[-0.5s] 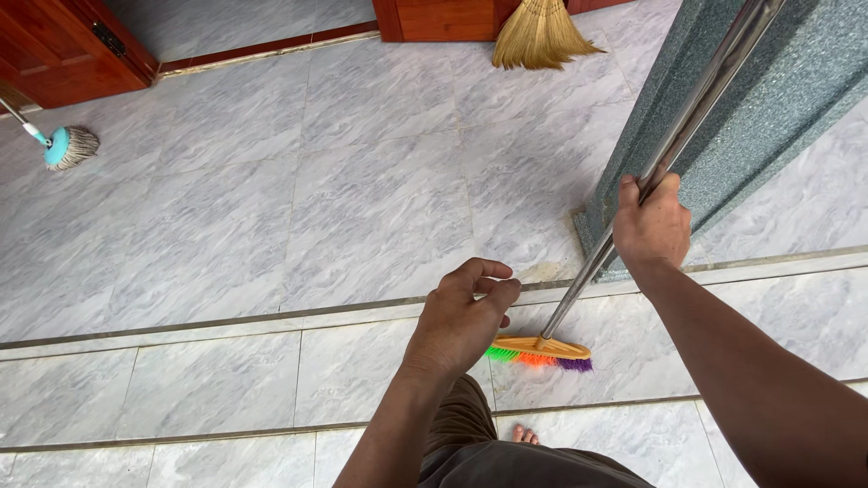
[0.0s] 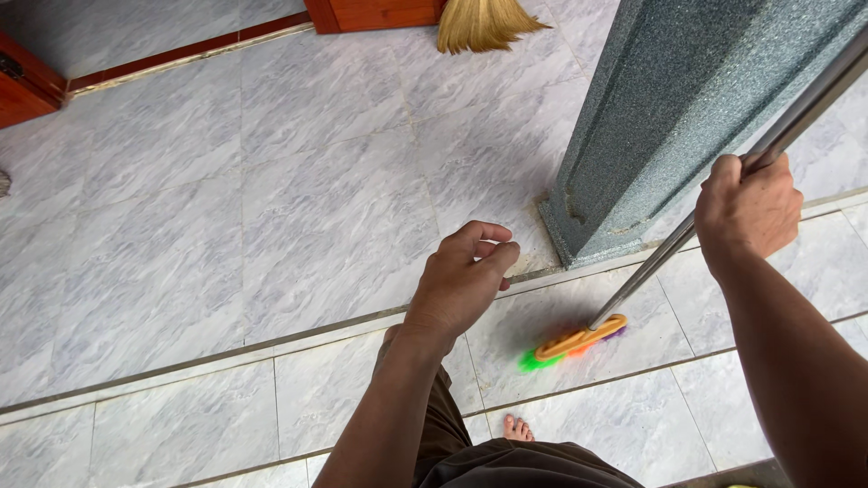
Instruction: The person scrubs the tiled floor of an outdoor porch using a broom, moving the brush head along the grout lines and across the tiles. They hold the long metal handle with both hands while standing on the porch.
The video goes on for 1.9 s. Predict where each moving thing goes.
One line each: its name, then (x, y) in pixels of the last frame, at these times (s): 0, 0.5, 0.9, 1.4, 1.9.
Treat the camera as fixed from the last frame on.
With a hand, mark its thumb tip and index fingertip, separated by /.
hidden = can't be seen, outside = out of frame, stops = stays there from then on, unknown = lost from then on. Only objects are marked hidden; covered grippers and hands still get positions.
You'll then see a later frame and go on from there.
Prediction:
scrub broom with metal handle and multicolored bristles: (679, 237) (635, 111) outside outside outside
left hand: (512, 248)/(507, 240) (385, 77)/(399, 85) outside outside outside
right hand: (733, 170)/(737, 180) (667, 26)/(677, 37) outside outside outside

